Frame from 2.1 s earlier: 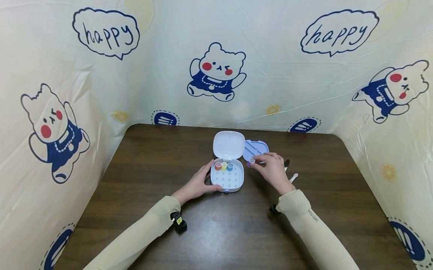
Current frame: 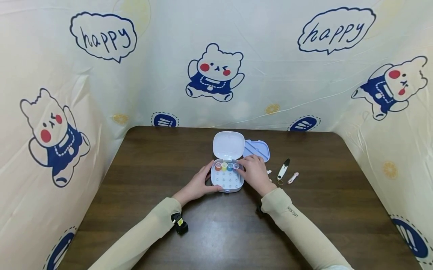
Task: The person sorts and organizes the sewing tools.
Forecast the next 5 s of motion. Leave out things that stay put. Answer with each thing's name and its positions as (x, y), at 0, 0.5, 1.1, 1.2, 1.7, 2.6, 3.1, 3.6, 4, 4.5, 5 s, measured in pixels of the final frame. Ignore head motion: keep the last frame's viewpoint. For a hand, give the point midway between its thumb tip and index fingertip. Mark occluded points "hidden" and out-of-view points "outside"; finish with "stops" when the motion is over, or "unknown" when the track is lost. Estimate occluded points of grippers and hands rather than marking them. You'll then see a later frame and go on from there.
right hand: (230, 167) (230, 166) (230, 166) (230, 166) (229, 166) (244, 160) (254, 155) stops

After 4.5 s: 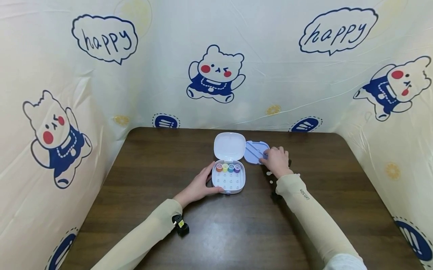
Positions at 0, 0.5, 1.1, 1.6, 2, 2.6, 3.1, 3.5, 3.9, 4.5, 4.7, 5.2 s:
lavender plastic insert tray: (256, 152) (257, 154) (260, 157) (262, 162) (261, 165) (256, 170) (248, 172) (239, 173) (232, 174) (229, 175) stops
right hand: (256, 157) (257, 159) (261, 161) (263, 167) (263, 170) (258, 175) (250, 178) (241, 179) (234, 180) (230, 179) stops

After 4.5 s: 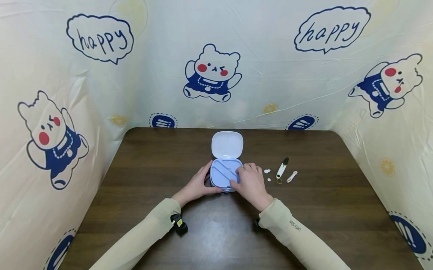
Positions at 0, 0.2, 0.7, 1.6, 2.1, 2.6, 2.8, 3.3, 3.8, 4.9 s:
right hand: (228, 178) (227, 178) (227, 178) (227, 179) (227, 179) (232, 174) (236, 173) (248, 172) (261, 171) (287, 173)

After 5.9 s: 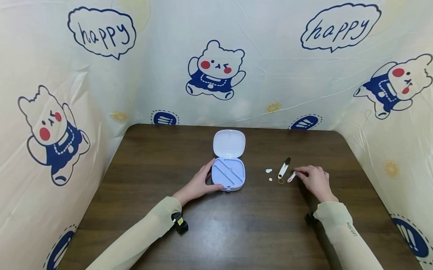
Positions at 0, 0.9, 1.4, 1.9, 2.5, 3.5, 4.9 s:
small pale pink tube-shaped tool: (292, 177) (290, 175) (289, 175) (286, 174) (276, 173) (258, 173) (237, 174)
right hand: (290, 172) (290, 175) (290, 177) (287, 177) (278, 177) (260, 177) (237, 177)

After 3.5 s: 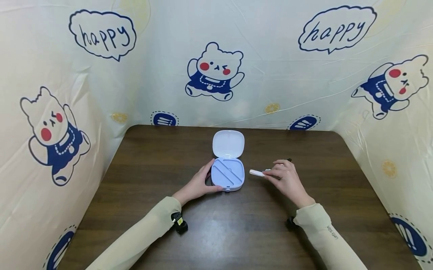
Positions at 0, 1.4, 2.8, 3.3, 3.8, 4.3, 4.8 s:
small pale pink tube-shaped tool: (257, 173) (236, 174) (223, 175) stops
right hand: (259, 177) (236, 177) (219, 182) (220, 183) (220, 183) (221, 182) (228, 178)

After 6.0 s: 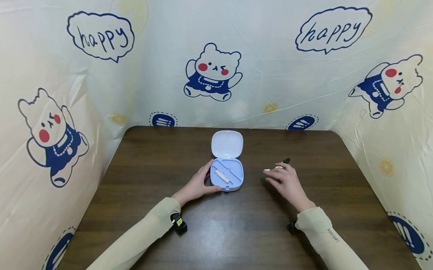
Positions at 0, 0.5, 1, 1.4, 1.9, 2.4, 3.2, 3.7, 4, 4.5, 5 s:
brass thimble ring: (278, 181) (278, 181) (277, 180) (277, 180) (276, 181) (273, 179) (259, 178) (248, 177) (243, 176) (232, 177) (221, 178)
right hand: (260, 177) (272, 181) (272, 182) (272, 182) (271, 182) (268, 181) (252, 180) (241, 179) (236, 179) (226, 179) (216, 179)

